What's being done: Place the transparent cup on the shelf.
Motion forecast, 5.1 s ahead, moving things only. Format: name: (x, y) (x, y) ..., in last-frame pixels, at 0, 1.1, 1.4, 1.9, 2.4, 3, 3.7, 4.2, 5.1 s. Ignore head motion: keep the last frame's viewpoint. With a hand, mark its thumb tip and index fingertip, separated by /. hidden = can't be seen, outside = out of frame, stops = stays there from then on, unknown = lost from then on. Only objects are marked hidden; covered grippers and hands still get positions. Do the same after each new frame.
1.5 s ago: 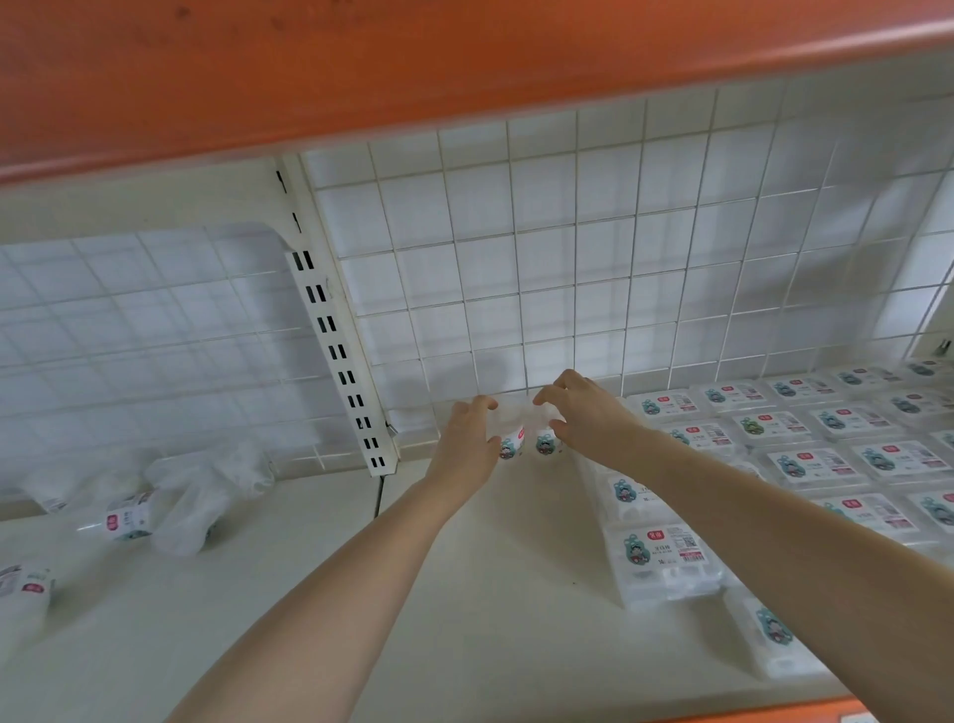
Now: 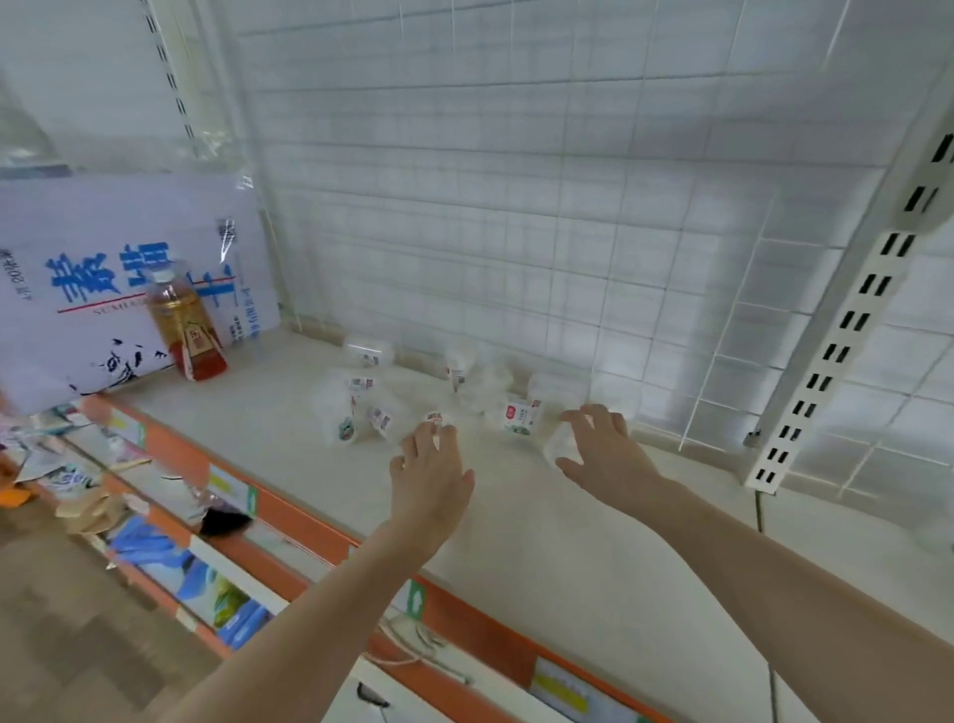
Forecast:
transparent cup with label: (435, 420) (493, 448) (561, 468) (736, 550) (933, 652) outside outside outside outside
transparent cup with label: (563, 443) (559, 450) (644, 488) (853, 608) outside outside outside outside outside
left hand: (467, 463)/(449, 425) (491, 467)/(480, 425) (544, 448)/(532, 436) (740, 506)/(710, 511) outside/(930, 577) outside outside outside outside
right hand: (559, 456)/(564, 412) (561, 478)/(570, 427) (634, 485)/(648, 444) (836, 550)/(822, 536) outside outside outside outside outside

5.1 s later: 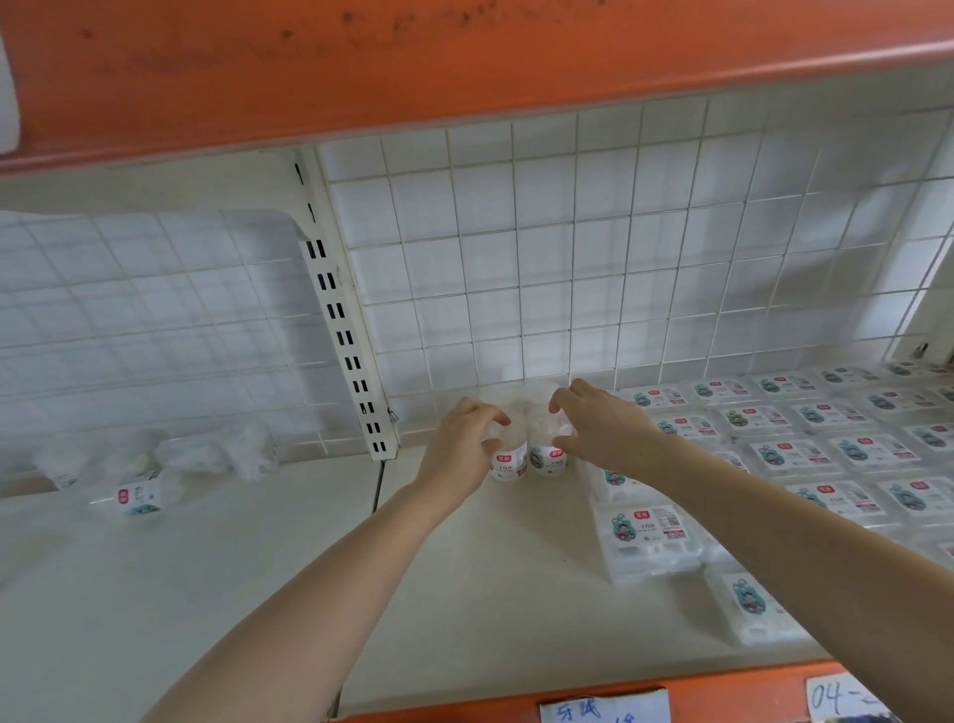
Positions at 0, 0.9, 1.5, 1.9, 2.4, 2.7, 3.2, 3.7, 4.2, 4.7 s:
transparent cup with label: outside outside outside outside (7, 548) (24, 538) (147, 507) (309, 520) (475, 527) (501, 497)
transparent cup with label: (134, 496) (134, 496) (134, 496) (134, 496) (115, 514) (135, 518) (218, 519) (370, 504) (522, 509) (563, 500)
left hand: (495, 437)/(506, 421) (319, 497)/(343, 489) outside/(31, 572) outside outside (15, 547)/outside (153, 522)/(140, 465) (291, 480)/(289, 481) (477, 494)/(470, 455) (514, 493)/(495, 446)
right hand: (549, 433)/(549, 401) (351, 462)/(372, 474) (102, 540)/(112, 540) (99, 515)/(96, 479) (90, 542)/(93, 493) (75, 555)/(116, 505) (182, 484)/(208, 479) (338, 472)/(356, 457) (485, 497)/(492, 450) (549, 496)/(543, 444)

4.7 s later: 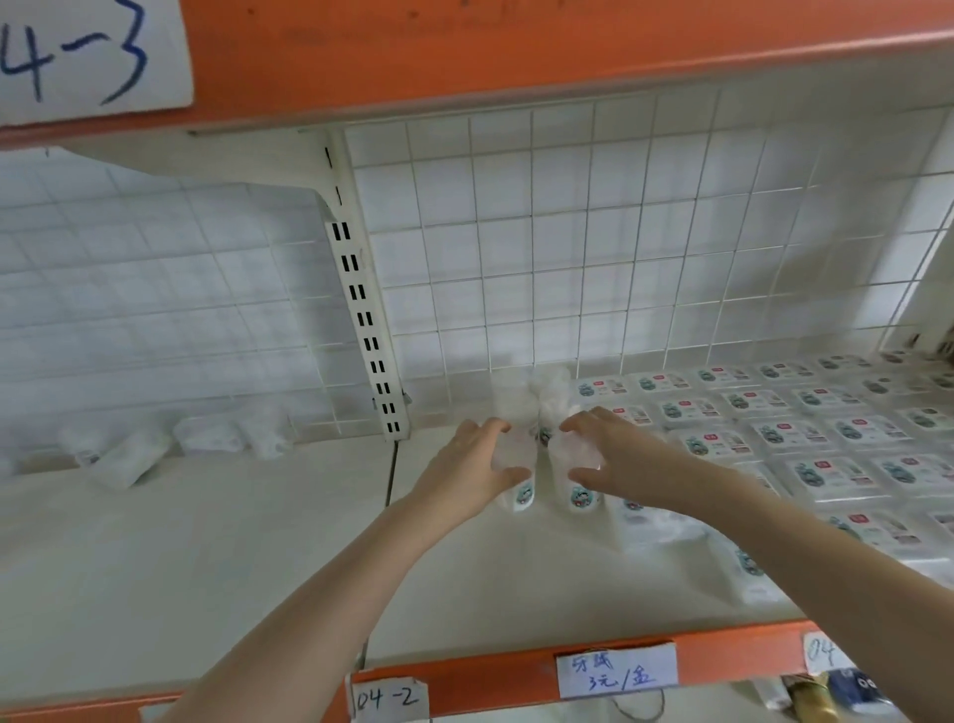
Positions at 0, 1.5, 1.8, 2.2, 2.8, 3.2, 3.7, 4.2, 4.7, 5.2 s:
transparent cup with label: (516, 471) (522, 456) (520, 457) (524, 459) (523, 456) (522, 456) (523, 447) stops
transparent cup with label: (575, 473) (566, 454) (567, 453) (568, 455) (571, 452) stops
left hand: (529, 466)/(510, 423) (525, 459)/(526, 434) (516, 450)/(522, 432) (521, 454)/(526, 436) (521, 440)/(518, 417) (522, 436)/(514, 408) (478, 444)/(478, 431) (216, 514)/(232, 502) outside outside
right hand: (563, 468)/(556, 421) (573, 445)/(561, 418) (577, 440)/(559, 418) (581, 438)/(563, 419) (569, 431)/(572, 408) (570, 427)/(570, 404) (540, 398)/(535, 388) (277, 470)/(281, 473) (64, 527)/(79, 528) outside

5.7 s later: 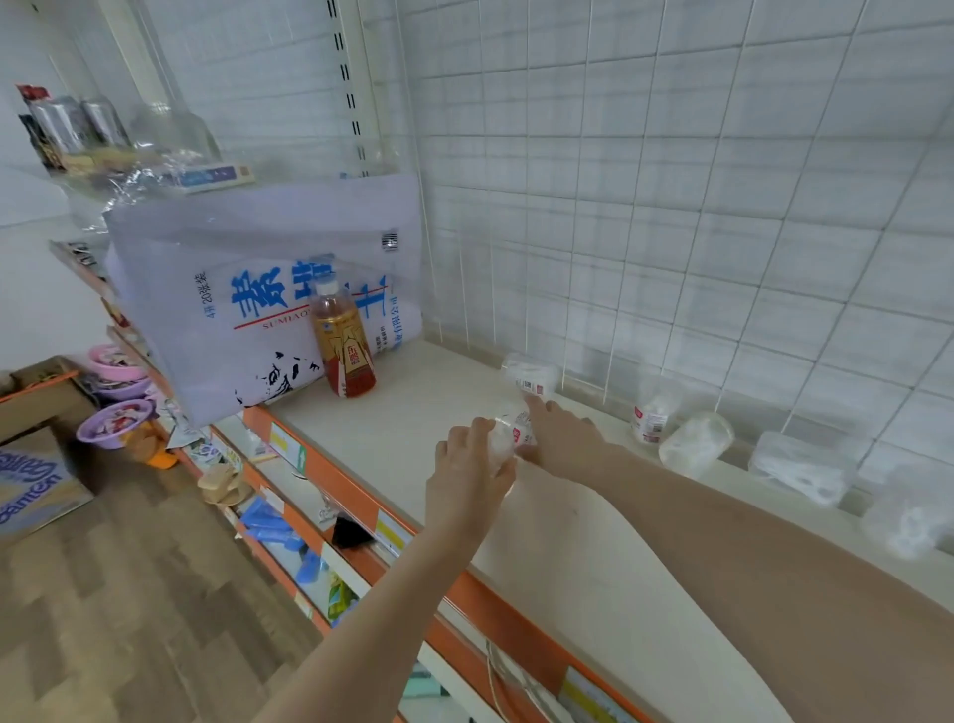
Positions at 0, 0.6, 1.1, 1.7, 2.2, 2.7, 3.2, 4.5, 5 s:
transparent cup with label: (498, 446) (594, 492) outside outside outside outside outside outside outside
transparent cup with label: (517, 428) (644, 459) outside outside hidden outside outside outside hidden
left hand: (509, 451)/(489, 420) (610, 482)/(581, 440) outside outside unknown
right hand: (518, 444)/(528, 401) (637, 487)/(652, 464) outside outside unknown

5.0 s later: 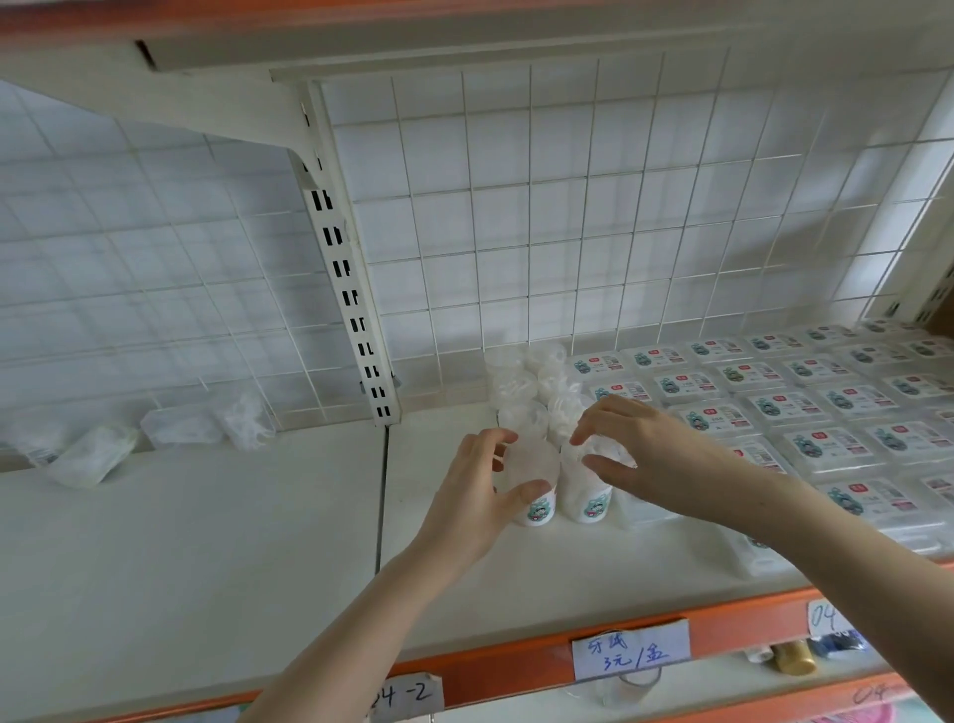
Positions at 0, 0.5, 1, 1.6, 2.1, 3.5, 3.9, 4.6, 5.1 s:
transparent cup with label: (587, 480) (584, 460) stops
transparent cup with label: (244, 417) (244, 417) (244, 417) (244, 417) (243, 429) (547, 538) (603, 536) (669, 534) (669, 534)
clear rectangular floss box: (182, 425) (182, 425) (182, 425) (182, 425) (189, 445) (461, 521) (438, 484) (644, 472) (770, 509)
left hand: (544, 478)/(515, 433) (379, 458)/(388, 456) (167, 505)/(183, 497) (136, 444)/(142, 407) (162, 462)/(159, 438) (478, 557)/(450, 511) (430, 488)/(422, 474) (610, 444)/(620, 431) (791, 542)/(763, 462)
right hand: (580, 459)/(567, 441) (431, 417)/(421, 415) (240, 440)/(237, 429) (226, 423)/(222, 381) (228, 433)/(225, 401) (533, 556)/(525, 482) (592, 563)/(588, 499) (678, 492)/(673, 448) (840, 521)/(811, 482)

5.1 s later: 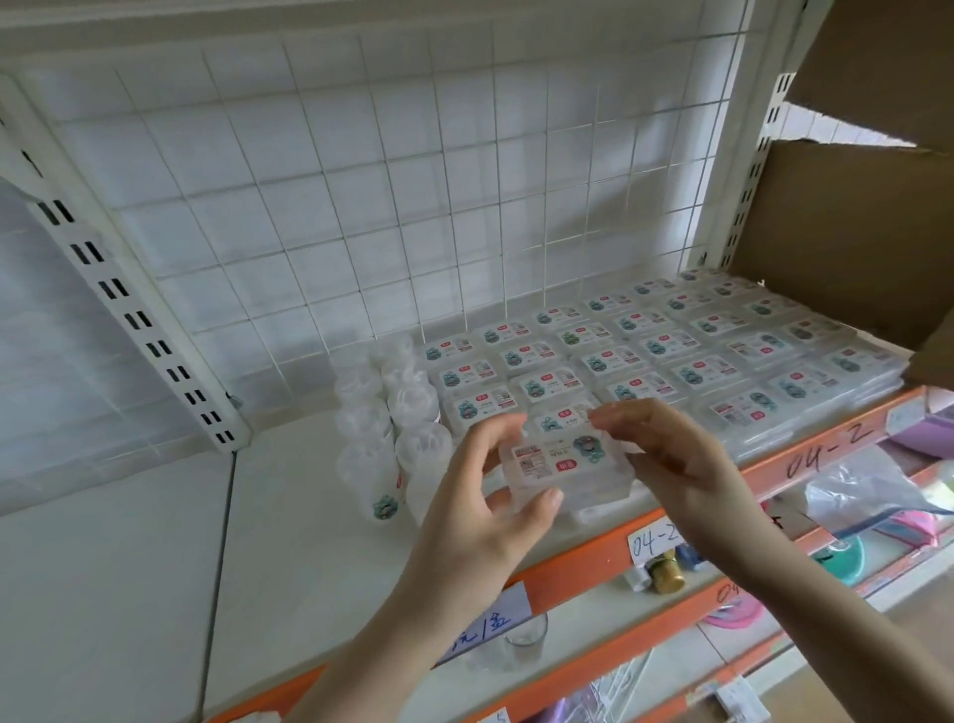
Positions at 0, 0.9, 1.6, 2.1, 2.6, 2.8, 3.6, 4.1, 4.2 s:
transparent cup with label: (429, 492) (429, 492) (429, 492) (439, 505) (430, 510) (430, 512) (414, 516) (425, 521) (424, 525)
clear rectangular floss box: (566, 464) (563, 526) (530, 489) (521, 517) (521, 518) (520, 518) hidden hidden hidden
left hand: (563, 494)/(541, 423) (554, 544)/(535, 497) (549, 506)/(507, 469) (460, 531)/(450, 487) (456, 533)/(450, 495) (457, 521)/(451, 480) (410, 526)/(414, 492) (416, 521)/(429, 502) (420, 522)/(428, 503)
right hand: (626, 461)/(590, 433) (578, 555)/(548, 477) (542, 543)/(535, 445) (545, 549)/(508, 488) (544, 550)/(522, 513) (530, 509)/(519, 494) (431, 538)/(417, 472) (449, 538)/(439, 481) (450, 537)/(436, 485)

